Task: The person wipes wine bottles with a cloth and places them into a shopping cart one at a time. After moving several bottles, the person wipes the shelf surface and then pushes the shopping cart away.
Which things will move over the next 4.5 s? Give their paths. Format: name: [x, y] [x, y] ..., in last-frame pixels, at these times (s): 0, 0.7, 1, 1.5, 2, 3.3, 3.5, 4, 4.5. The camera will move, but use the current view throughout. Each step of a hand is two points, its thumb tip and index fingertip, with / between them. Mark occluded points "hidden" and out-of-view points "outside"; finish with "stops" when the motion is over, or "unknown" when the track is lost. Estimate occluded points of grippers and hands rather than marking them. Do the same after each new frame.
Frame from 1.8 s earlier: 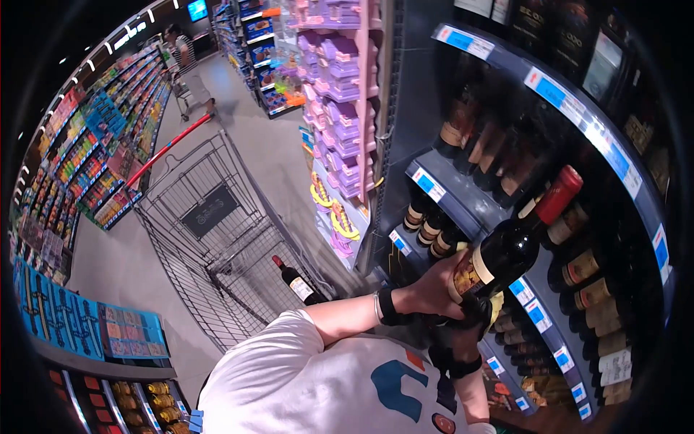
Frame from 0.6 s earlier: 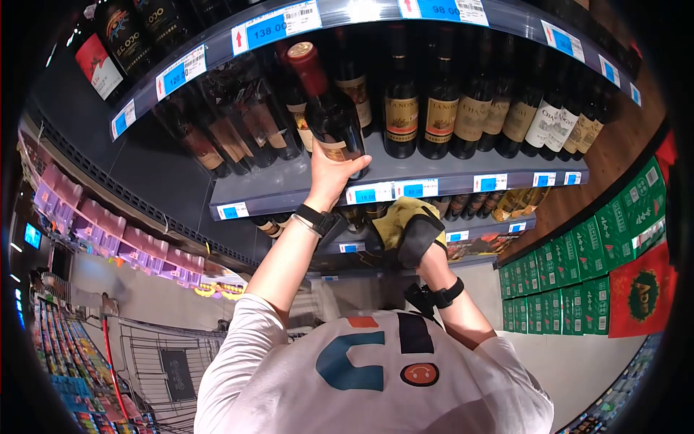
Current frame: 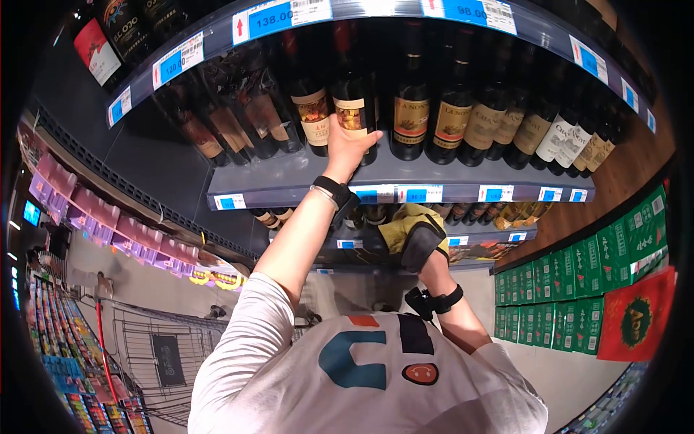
yellow and grey cloth: [414, 234] [349, 251] [303, 272] [276, 301] [227, 324] [279, 294] [313, 272] [346, 237] [354, 213]
red-capped wine bottle with cream label: [237, 351] [237, 351] [237, 351] [249, 345] [191, 373] [205, 261] [202, 262] [241, 238] [261, 189]
left hand: [380, 134]/[353, 117] [242, 275]/[233, 260] [232, 370]/[237, 376] [265, 353]/[271, 343] [222, 369]/[217, 365] [266, 313]/[240, 266] [265, 309]/[239, 260] [291, 253]/[266, 220] [284, 195]/[271, 171]
right hand: [418, 232]/[410, 219] [335, 257]/[330, 241] [329, 310]/[316, 291] [282, 315]/[276, 293] [227, 332]/[217, 309] [246, 301]/[245, 254] [283, 279]/[285, 254] [326, 235]/[324, 210] [332, 224]/[335, 204]

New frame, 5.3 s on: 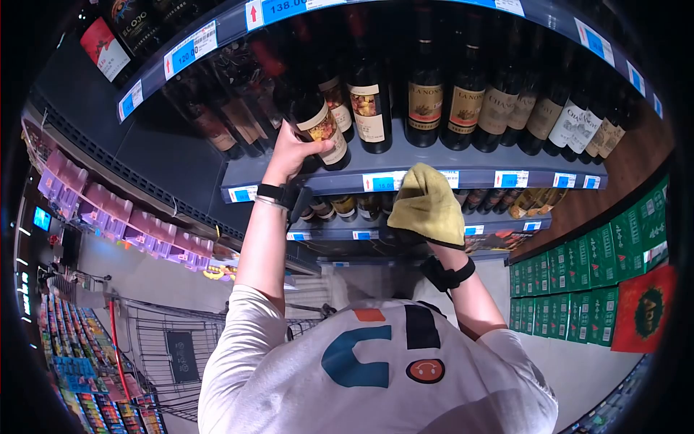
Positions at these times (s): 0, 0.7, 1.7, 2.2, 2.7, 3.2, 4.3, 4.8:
yellow and grey cloth: [427, 206] [384, 143] [384, 139] [443, 215] [489, 242] [526, 248] [526, 224] [499, 179]
dark wine bottle with gold label: [424, 101] [424, 101] [424, 101] [424, 101] [424, 101] [422, 101] [502, 203] [452, 263]
left hand: [332, 145]/[317, 110] [342, 156]/[306, 131] [333, 158]/[306, 132] [330, 162]/[298, 137] [452, 148]/[402, 108] [446, 107]/[417, 92] [497, 253]/[484, 211] [459, 312]/[440, 261]
right hand: [403, 205]/[419, 193] [355, 147]/[375, 122] [362, 137]/[377, 119] [425, 208]/[447, 180] [468, 249]/[479, 222] [507, 249]/[521, 240] [519, 201]/[521, 178] [477, 194]/[470, 172]

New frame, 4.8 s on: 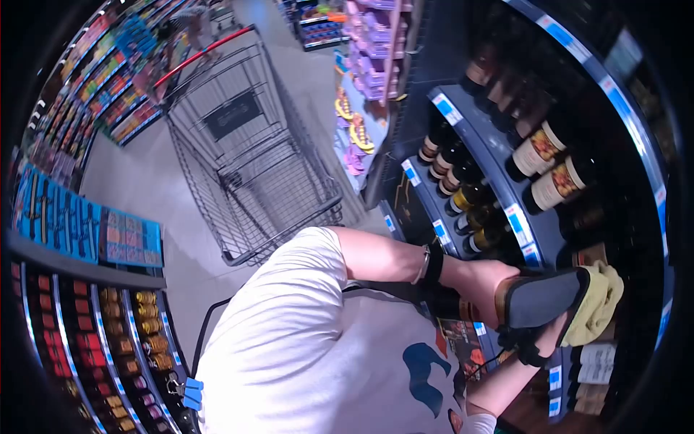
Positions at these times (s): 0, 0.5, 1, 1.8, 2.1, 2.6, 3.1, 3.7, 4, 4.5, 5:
yellow and grey cloth: [575, 302] [524, 259] [472, 251] [378, 213] [329, 201] [338, 221] [360, 248] [366, 246] [366, 247] [380, 243] [507, 287]
dark wine bottle with gold label: [520, 298] [512, 233] [452, 152] [279, 153] [239, 183] [257, 181] [283, 233] [280, 261] [276, 261] [281, 276] hidden
wire shopping cart with red handle: [249, 157] [249, 157] [249, 157] [249, 157] [238, 142] [246, 157] [260, 159] [262, 181] [406, 190] stops
left hand: [489, 328]/[512, 291] [483, 293]/[502, 237] [474, 214]/[464, 149] [308, 168]/[295, 152] [254, 187]/[248, 176] [272, 188]/[257, 180] [295, 235]/[282, 239] [293, 260]/[277, 268] [292, 263]/[271, 267] [284, 255]/[270, 256] [546, 241]/[561, 202]
right hand: [561, 291]/[569, 280] [507, 260]/[518, 246] [439, 250]/[447, 231] [363, 208]/[369, 197] [318, 208]/[312, 198] [323, 223]/[323, 222] [346, 252]/[343, 241] [352, 255]/[350, 240] [351, 255]/[349, 239] [360, 249]/[361, 235] [483, 279]/[507, 268]

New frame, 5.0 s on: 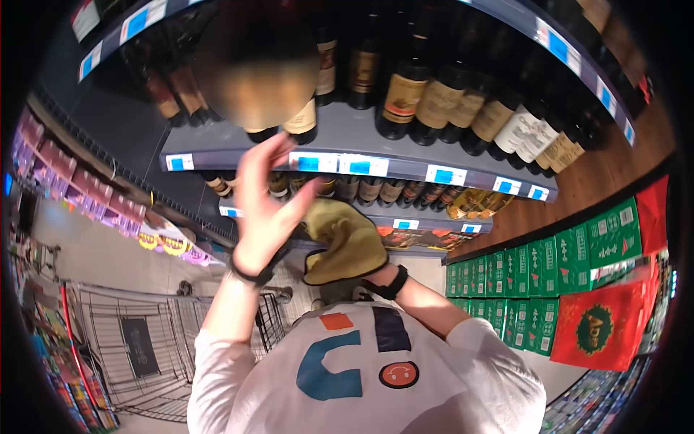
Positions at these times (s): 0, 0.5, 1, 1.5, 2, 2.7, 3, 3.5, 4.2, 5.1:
yellow and grey cloth: [344, 241] [446, 267] [445, 249] [460, 209] [497, 182] [454, 252] [419, 268] [407, 228] [404, 214] [282, 278]
dark wine bottle with gold label: [404, 93] [403, 92] [387, 91] [469, 173] [434, 245] [395, 177] [363, 172] [338, 191] [341, 169] [189, 262]
left hand: [309, 184]/[277, 139] [419, 109]/[392, 92] [412, 131]/[388, 92] [440, 209]/[443, 164] [417, 291]/[438, 244] [410, 226]/[404, 169] [395, 207]/[390, 128] [389, 204]/[369, 132] [403, 207]/[383, 157] [223, 256]/[204, 234]
right hand: [315, 266]/[323, 231] [418, 264]/[444, 258] [419, 245]/[437, 232] [441, 198]/[461, 175] [493, 171]/[501, 154] [435, 236]/[466, 209] [416, 246]/[440, 215] [383, 245]/[380, 222] [388, 218]/[392, 191] [288, 291]/[276, 279]

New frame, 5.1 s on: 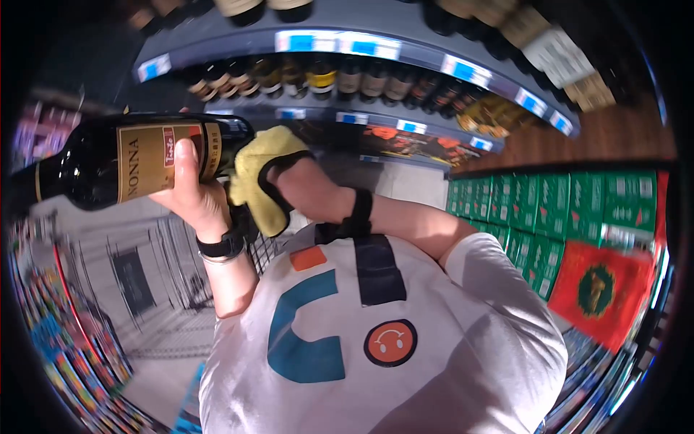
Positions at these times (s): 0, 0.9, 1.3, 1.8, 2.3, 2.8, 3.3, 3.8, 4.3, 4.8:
yellow and grey cloth: [264, 174] [304, 146] [306, 143] [285, 146] [388, 135] [475, 183] [471, 173] [479, 163] [472, 105] [489, 117]
dark wine bottle with gold label: [136, 161] [241, 261] [250, 266] [250, 270] hidden hidden hidden hidden hidden hidden
dark wine bottle with gold label: hidden hidden hidden hidden hidden outside outside outside outside [477, 69]
left hand: [178, 144]/[158, 122] [236, 254]/[239, 271] [249, 258]/[251, 278] [242, 261]/[237, 271] [270, 59]/[237, 21] outside outside outside [492, 50]/[476, 15] [479, 134]/[474, 51]
right hand: [271, 189]/[257, 175] [314, 137]/[310, 127] [316, 134]/[314, 133] [291, 143]/[285, 132] [390, 134]/[390, 116] [474, 182]/[480, 172] [472, 171]/[472, 163] [470, 150]/[470, 148] [439, 109]/[450, 76] [473, 92]/[475, 61]

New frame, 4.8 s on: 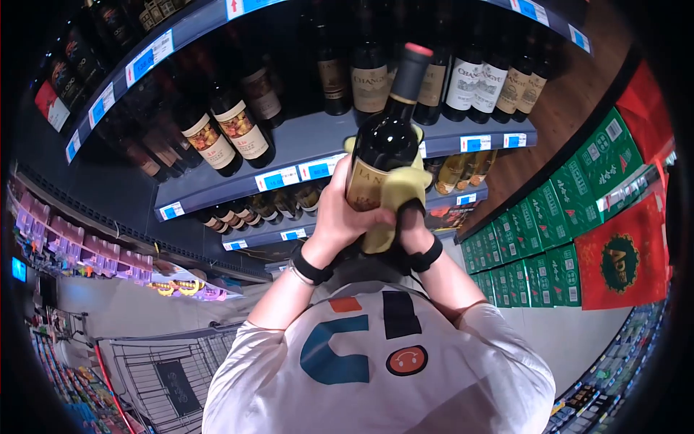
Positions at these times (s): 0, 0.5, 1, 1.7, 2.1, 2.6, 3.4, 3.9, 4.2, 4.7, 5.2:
yellow and grey cloth: [399, 195] [393, 155] [370, 168] [300, 253] [256, 299] [267, 261] [297, 251] [307, 240] [349, 230] [453, 238] [445, 229]
dark wine bottle with gold label: [380, 163] [366, 215] [349, 206] [217, 226] [182, 313] [244, 359] [281, 355] [258, 355] hidden hidden hidden
dark wine bottle with gold label: [333, 76] [333, 76] [333, 76] [333, 76] [333, 76] [333, 76] [333, 76] [333, 76] [333, 76] [333, 76] [315, 77]
left hand: [392, 214]/[364, 154] [364, 263]/[377, 219] [360, 249]/[346, 195] [258, 246]/[222, 218] [204, 320]/[171, 317] [244, 351]/[244, 358] [280, 347]/[285, 361] [209, 330]/[194, 336] [264, 189]/[234, 167] [346, 78]/[325, 56] [333, 84]/[315, 72]
right hand: [375, 186]/[376, 158] [394, 146]/[389, 129] [343, 171]/[341, 139] [295, 267]/[283, 248] [255, 305]/[250, 298] [274, 259]/[266, 253] [302, 252]/[296, 241] [303, 243]/[303, 227] [345, 231]/[344, 220] [452, 238]/[457, 226] [443, 229]/[446, 219]

